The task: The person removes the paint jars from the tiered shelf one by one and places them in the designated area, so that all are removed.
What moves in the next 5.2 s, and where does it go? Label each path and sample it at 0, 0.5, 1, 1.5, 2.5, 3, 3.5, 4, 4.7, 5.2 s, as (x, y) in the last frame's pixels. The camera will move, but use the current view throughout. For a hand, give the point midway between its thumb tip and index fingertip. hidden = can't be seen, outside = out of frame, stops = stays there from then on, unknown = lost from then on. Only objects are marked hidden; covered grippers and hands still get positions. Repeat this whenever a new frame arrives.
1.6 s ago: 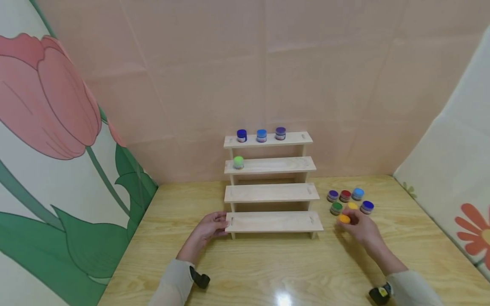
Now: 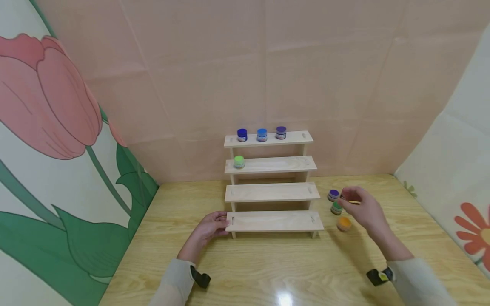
lime green paint jar: (239, 162) (239, 162) (239, 162) (239, 162) (239, 162) (239, 162) (239, 161) (240, 161) (256, 159) (278, 160)
right hand: (348, 196) (325, 177) (306, 169) (291, 164) (261, 159) (252, 158) (247, 159) (247, 159) (263, 157) (285, 159)

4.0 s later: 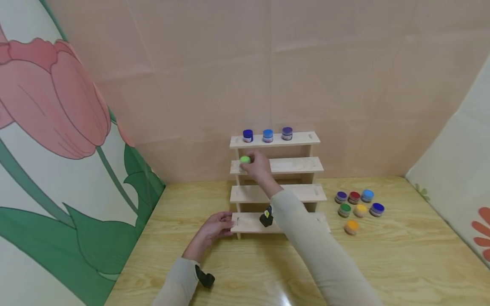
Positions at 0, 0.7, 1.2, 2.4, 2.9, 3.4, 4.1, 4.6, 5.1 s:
lime green paint jar: (245, 162) (262, 160) (284, 161) (351, 183) (369, 195) (375, 205) (374, 216) (372, 219) (369, 222)
right hand: (252, 160) (269, 158) (291, 160) (358, 180) (376, 193) (383, 202) (384, 214) (382, 217) (379, 219)

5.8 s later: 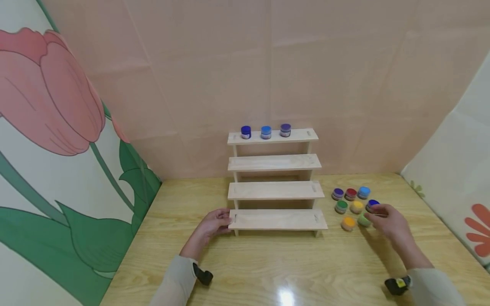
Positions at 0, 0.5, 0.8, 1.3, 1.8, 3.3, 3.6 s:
right hand: (379, 211) (375, 184) (363, 168) (341, 150) (324, 140) (296, 124) (294, 125)

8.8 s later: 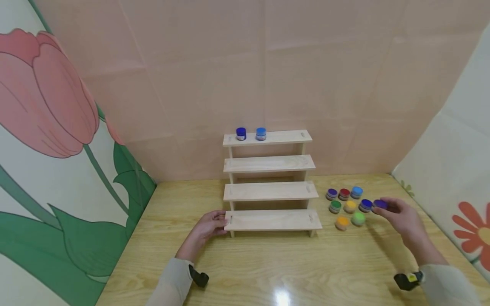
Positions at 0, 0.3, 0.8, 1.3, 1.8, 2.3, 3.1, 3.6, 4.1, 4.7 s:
purple paint jar: (379, 207) (379, 210) (377, 215) (376, 216) (375, 216) (374, 217) (374, 217) hidden hidden hidden
right hand: (387, 204) (388, 207) (387, 212) (386, 212) (384, 213) (388, 201) (361, 163) (339, 149) (325, 140) (307, 131)

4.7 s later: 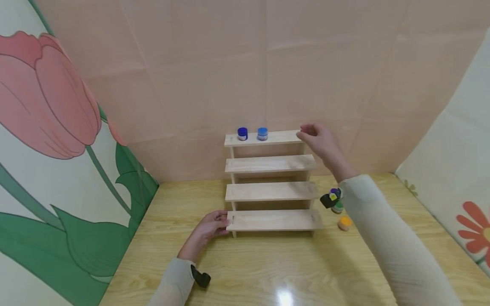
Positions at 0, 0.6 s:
right hand: (308, 130) (291, 128)

